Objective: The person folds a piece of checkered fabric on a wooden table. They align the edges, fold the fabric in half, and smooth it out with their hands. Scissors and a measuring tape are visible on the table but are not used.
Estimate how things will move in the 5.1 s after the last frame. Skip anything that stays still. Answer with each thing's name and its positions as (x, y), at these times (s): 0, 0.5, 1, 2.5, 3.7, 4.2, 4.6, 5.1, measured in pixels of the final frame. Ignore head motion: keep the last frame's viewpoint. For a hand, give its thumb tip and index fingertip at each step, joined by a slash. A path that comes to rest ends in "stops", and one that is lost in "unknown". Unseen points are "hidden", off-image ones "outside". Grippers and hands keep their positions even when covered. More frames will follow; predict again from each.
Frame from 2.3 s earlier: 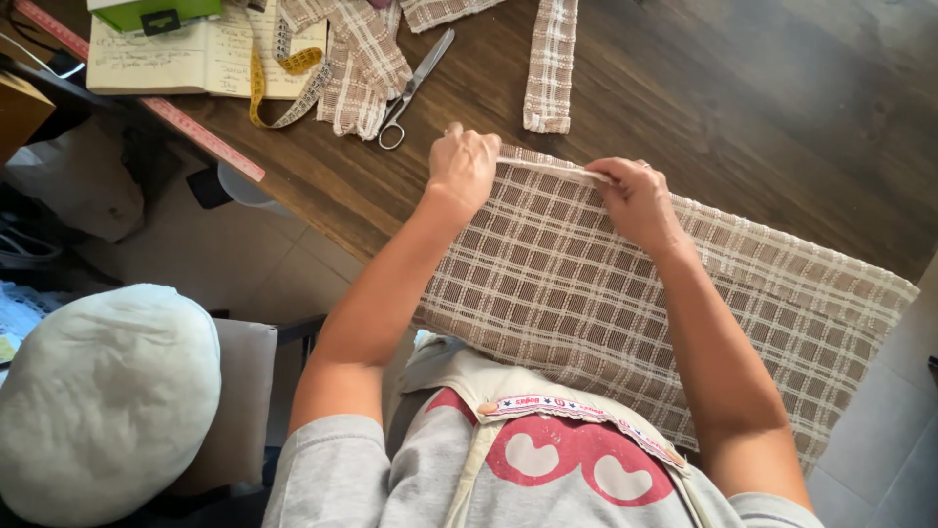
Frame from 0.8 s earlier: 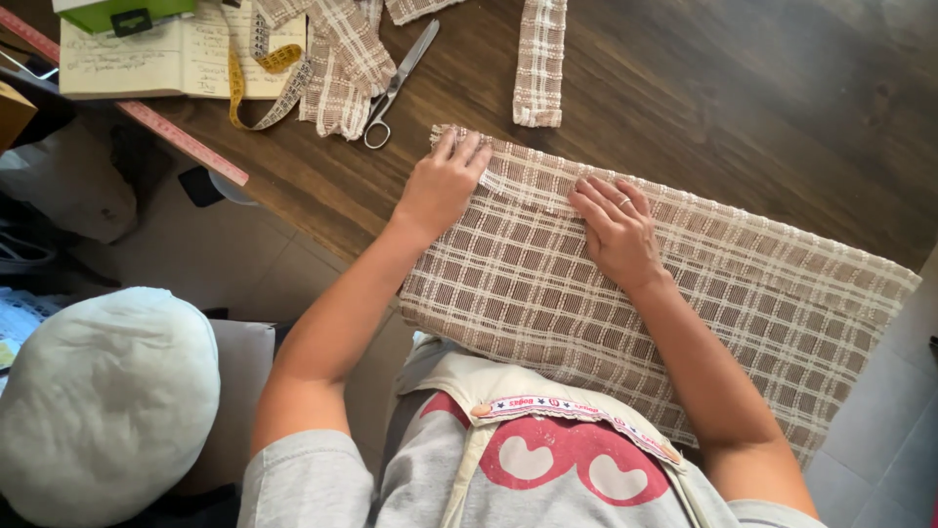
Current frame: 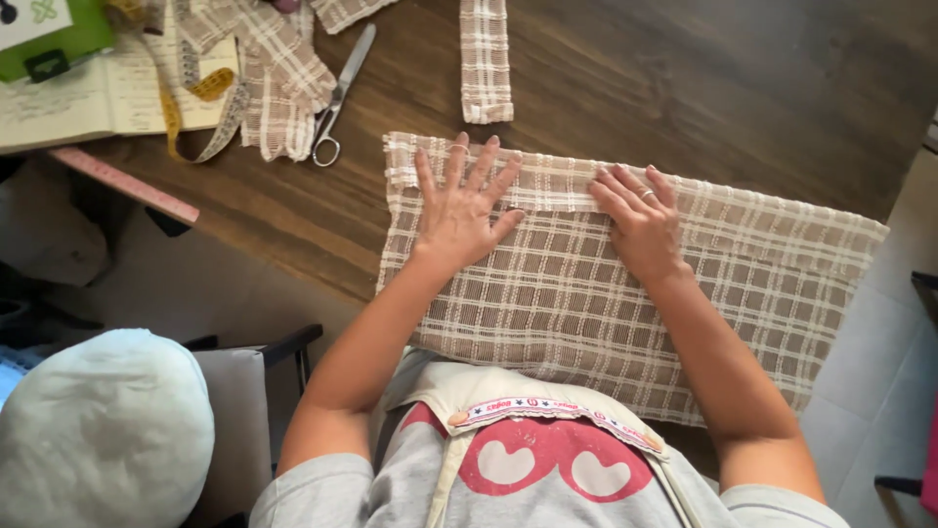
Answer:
large brown checkered fabric: (616, 271) (612, 274) (614, 273) (593, 274) (597, 277) (597, 274) (598, 277) (599, 281)
left hand: (522, 214)/(518, 162) (516, 196)/(517, 162) (508, 194)/(519, 158) (392, 185)/(393, 182) (396, 185)/(391, 190) (408, 162)/(412, 161) (397, 183)/(398, 189) (407, 206)/(415, 185)
right hand: (615, 206)/(591, 184) (622, 210)/(595, 196) (605, 222)/(587, 205) (530, 221)/(529, 199) (518, 217)/(519, 204) (507, 218)/(522, 207) (511, 219)/(523, 211) (488, 221)/(502, 210)

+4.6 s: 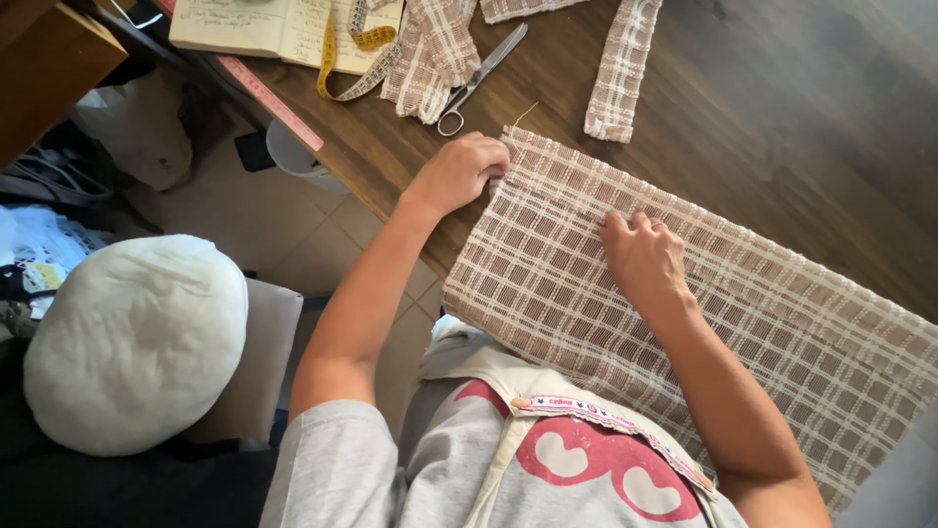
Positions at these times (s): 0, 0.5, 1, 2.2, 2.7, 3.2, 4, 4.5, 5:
left hand: (506, 169)/(505, 175) (506, 193)/(519, 176) (503, 191)/(488, 144) (512, 168)/(501, 162) (492, 163)/(501, 155) (500, 164)/(505, 154) (502, 155)/(490, 135) (494, 157)/(502, 149) (500, 166)/(511, 146)
right hand: (602, 234)/(615, 229) (585, 227)/(601, 220) (525, 196)/(520, 171) (534, 200)/(513, 180) (526, 197)/(523, 176) (522, 199)/(521, 182) (522, 205)/(518, 190) (535, 209)/(523, 201) (537, 212)/(522, 191)

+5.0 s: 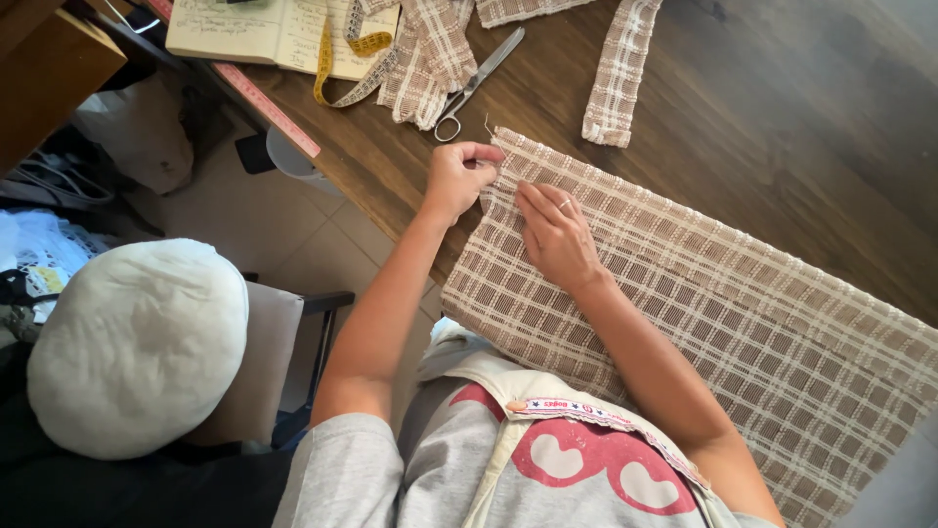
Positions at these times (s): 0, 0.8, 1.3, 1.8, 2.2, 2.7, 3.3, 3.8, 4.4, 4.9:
narrow checkered fabric strip: (620, 66) (620, 66) (620, 66) (640, 122) (621, 199) (590, 194) stops
left hand: (494, 171)/(504, 151) (501, 175)/(511, 156) (495, 176)/(509, 159) (489, 172)/(508, 155) (496, 177)/(509, 156) (496, 179)/(508, 156) (495, 178)/(510, 165) (495, 178)/(506, 160) (494, 178)/(509, 170) (493, 177)/(500, 139)
right hand: (529, 217)/(514, 197) (541, 222)/(538, 200) (582, 162)/(593, 139) (692, 112)/(678, 115) (623, 218)/(635, 186) (563, 165)/(562, 152) (528, 147)/(528, 142) (531, 153)/(533, 148) (516, 143)/(528, 143) (517, 192)/(508, 153)

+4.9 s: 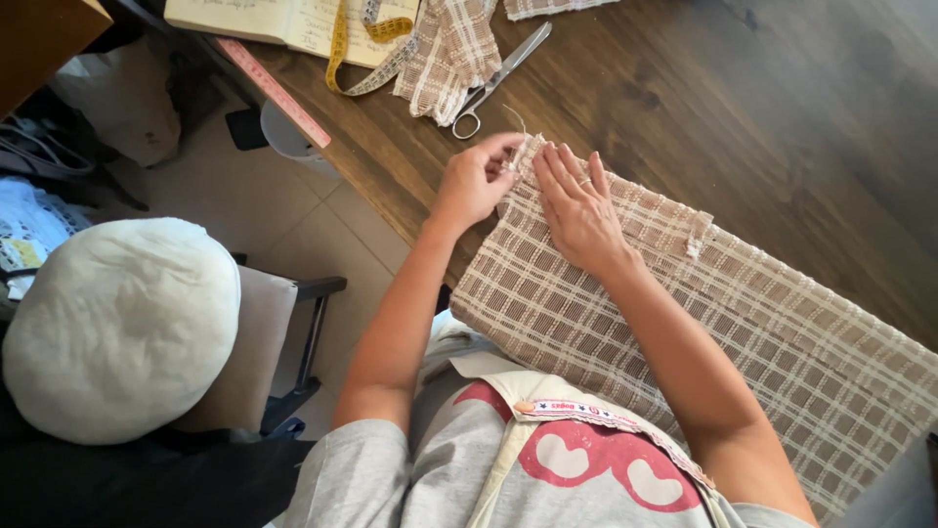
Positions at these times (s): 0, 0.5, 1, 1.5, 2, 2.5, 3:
large brown checkered fabric: (692, 326) (691, 320) (682, 328) (674, 331) (666, 342) (668, 344) (667, 381)
narrow checkered fabric strip: (620, 199) (635, 98) (619, 81) stops
left hand: (513, 179)/(524, 140) (512, 174)/(516, 140) (537, 185)/(527, 129) (544, 219)/(533, 204) (544, 213)/(533, 198) (551, 207)/(542, 193) (532, 240)/(533, 228)
right hand: (539, 197)/(534, 156) (667, 98)/(636, 39) (547, 179)/(548, 159) (566, 200)/(566, 175) (545, 206)/(549, 180) (547, 201)/(551, 184) (537, 245)/(529, 228)

